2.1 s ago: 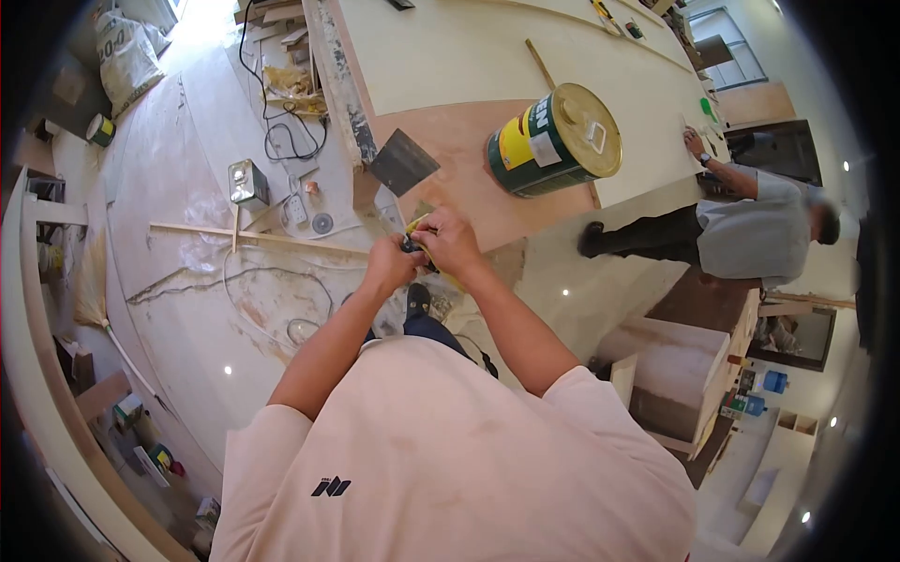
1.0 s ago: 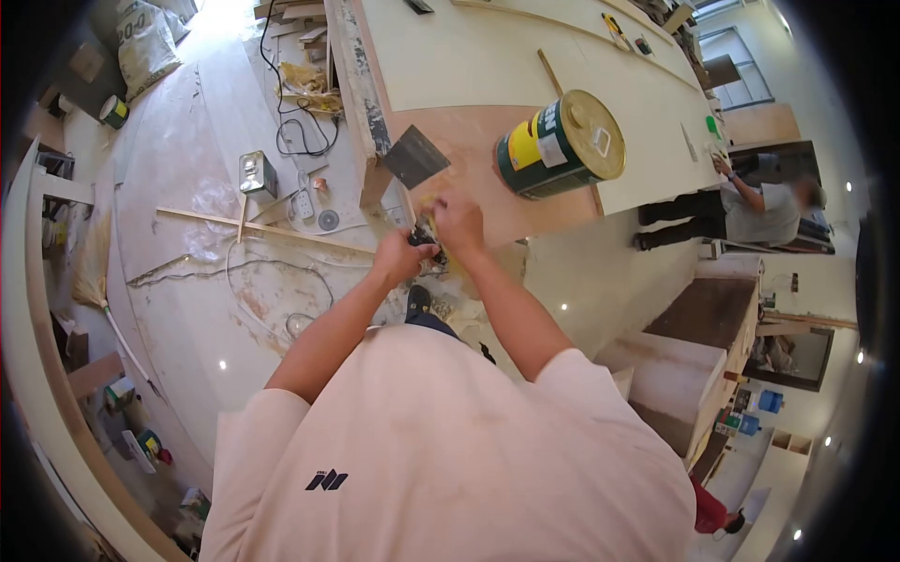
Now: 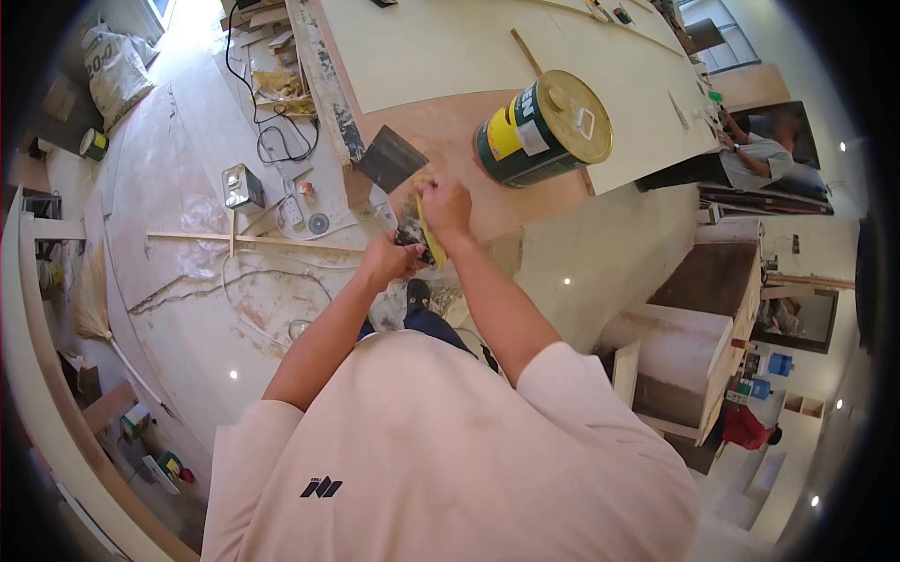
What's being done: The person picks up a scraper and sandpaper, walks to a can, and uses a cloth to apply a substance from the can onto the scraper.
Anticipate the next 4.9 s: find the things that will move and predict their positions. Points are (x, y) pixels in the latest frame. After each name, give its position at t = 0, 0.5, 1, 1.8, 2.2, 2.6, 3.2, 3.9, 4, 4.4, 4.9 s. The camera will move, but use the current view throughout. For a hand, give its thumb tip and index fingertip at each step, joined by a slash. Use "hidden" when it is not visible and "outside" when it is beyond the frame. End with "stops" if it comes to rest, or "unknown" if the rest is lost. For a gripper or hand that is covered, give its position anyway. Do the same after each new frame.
stained metal scraper with black grip: (411, 230) (408, 226) (415, 227) (428, 222) (428, 222) (430, 234) (440, 239) (457, 234) (452, 232) (462, 241) (459, 246)
yellow sandpaper piece: (429, 232) (425, 221) (443, 244) (441, 287) (420, 289) (370, 287) (409, 296) (456, 230) (452, 242) (464, 221) (469, 225)
left hand: (422, 244)/(415, 249) (421, 244)/(418, 246) (420, 246)/(417, 251) (430, 253)/(425, 245) (419, 268)/(405, 239) (371, 258)/(370, 246) (420, 265)/(419, 253) (456, 240)/(451, 240) (457, 239)/(451, 240) (457, 230)/(453, 230) (468, 223)/(464, 222)
right hand: (419, 187)/(429, 187) (423, 213)/(431, 214) (435, 207)/(442, 210) (453, 235)/(439, 238) (425, 258)/(417, 253) (428, 269)/(443, 251) (451, 251)/(451, 264) (451, 250)/(452, 262) (448, 251)/(450, 263) (454, 253)/(456, 268) (451, 252)/(449, 265)

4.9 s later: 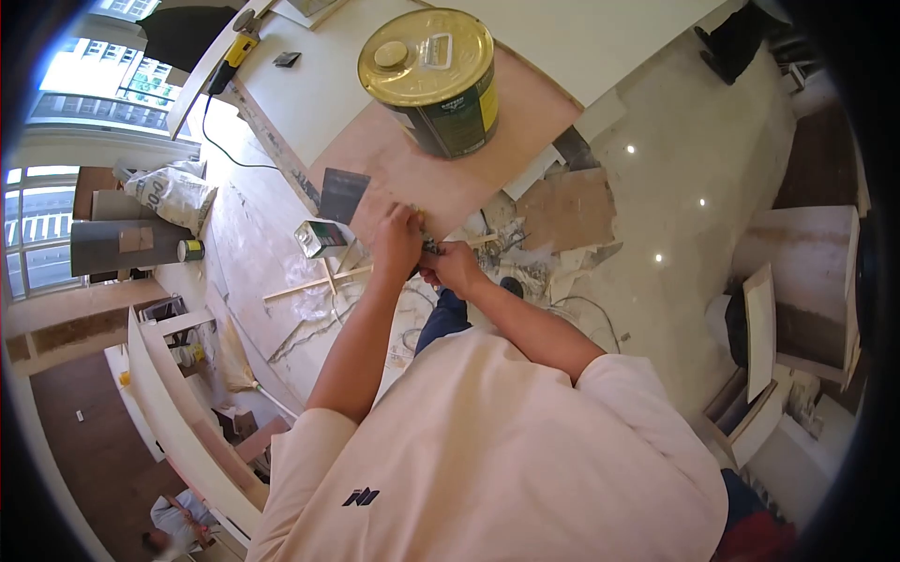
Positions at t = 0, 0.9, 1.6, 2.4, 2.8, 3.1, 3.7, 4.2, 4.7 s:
yellow sandpaper piece: (420, 222) (414, 215) hidden hidden hidden (406, 214) (394, 224) (398, 218) (407, 217)
left hand: (416, 222)/(414, 222) (415, 224)/(418, 223) (410, 223)/(410, 225) (418, 231)/(417, 234) (408, 233)/(407, 233) (402, 226)/(399, 226) (386, 220)/(387, 222) (395, 220)/(392, 219) (400, 217)/(398, 220)

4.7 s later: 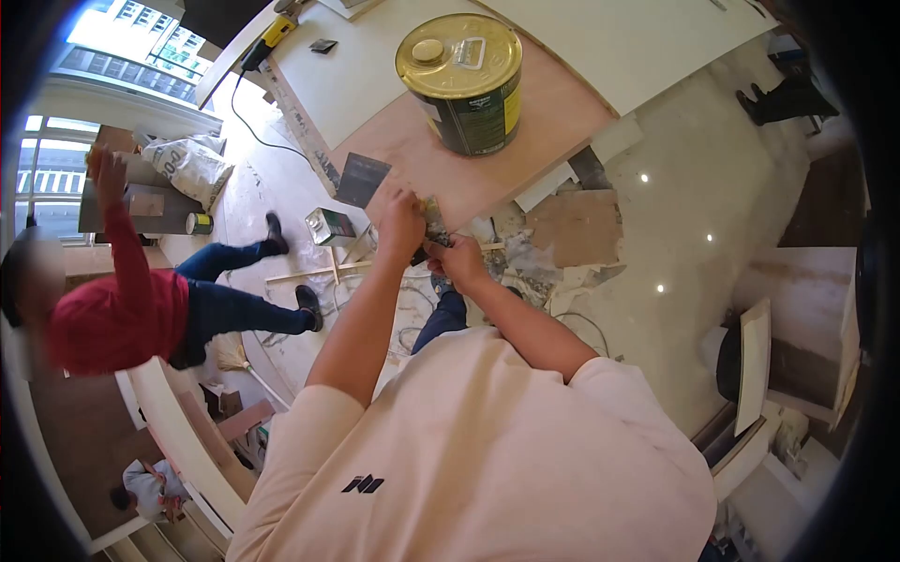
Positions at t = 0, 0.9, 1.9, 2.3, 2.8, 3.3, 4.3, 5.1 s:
yellow sandpaper piece: (423, 207) (421, 232) (423, 226) (419, 199) (431, 204) (434, 209) (437, 216) (414, 225)
left hand: (416, 206)/(414, 208) (421, 230)/(418, 231) (420, 221)/(415, 221) (416, 193)/(413, 192) (429, 200)/(426, 198) (430, 204)/(428, 202) (434, 210)/(430, 211) (412, 214)/(410, 213)

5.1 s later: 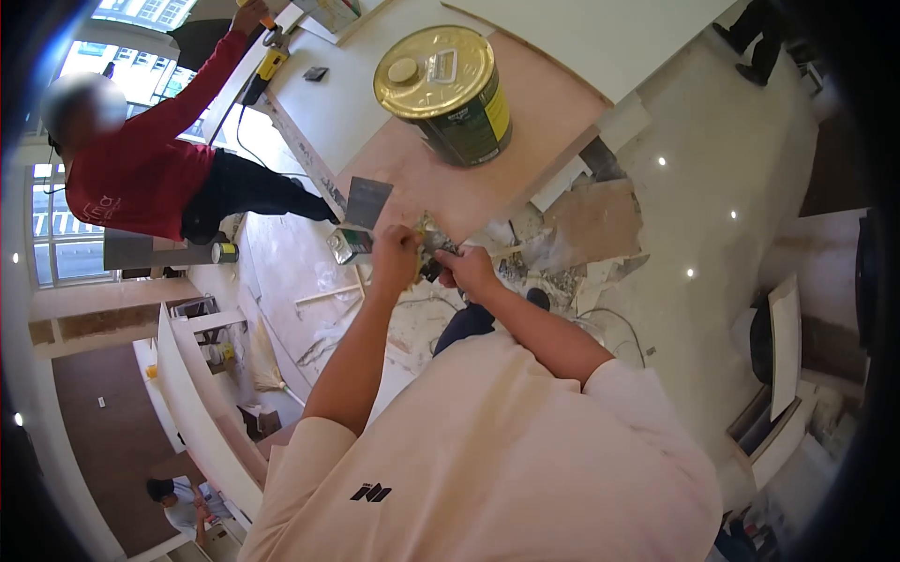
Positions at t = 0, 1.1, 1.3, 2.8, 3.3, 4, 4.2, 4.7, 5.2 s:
yellow sandpaper piece: (419, 242) (424, 243) (426, 224) (428, 226) (425, 232) (429, 225) (429, 255) (424, 237) (419, 219)
left hand: (416, 232)/(414, 231) (423, 247)/(420, 244) (421, 230)/(418, 229) (433, 233)/(429, 231) (428, 233)/(425, 231) (433, 229)/(430, 225) (431, 213)/(427, 211) (438, 220)/(439, 220) (413, 221)/(413, 219)

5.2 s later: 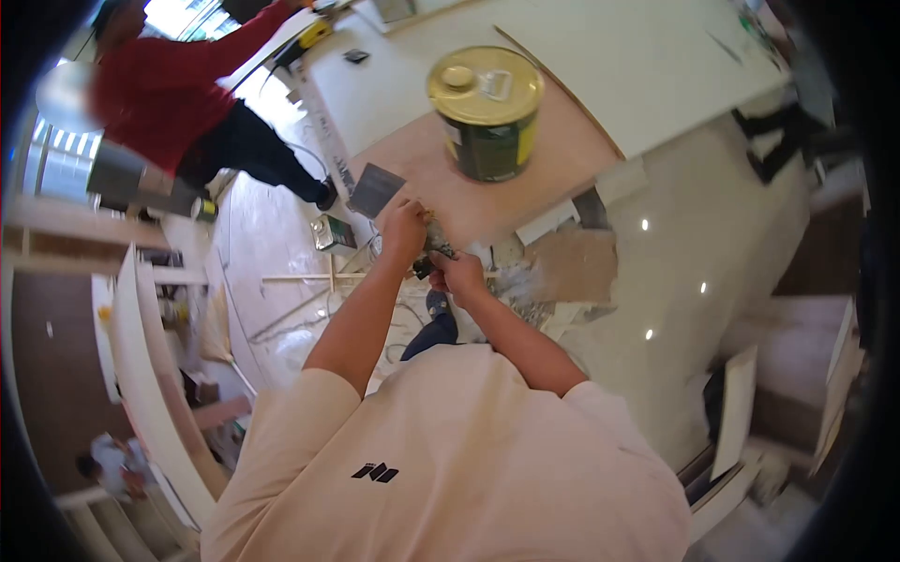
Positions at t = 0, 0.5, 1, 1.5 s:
yellow sandpaper piece: (426, 218) (424, 244) (422, 276) (437, 227)
left hand: (420, 218)/(420, 216) (422, 223)/(422, 223) (413, 251)/(411, 246) (421, 266)/(432, 276)
right hand: (433, 255)/(436, 267) (429, 251)/(436, 263) (451, 258)/(450, 256) (433, 235)/(435, 222)

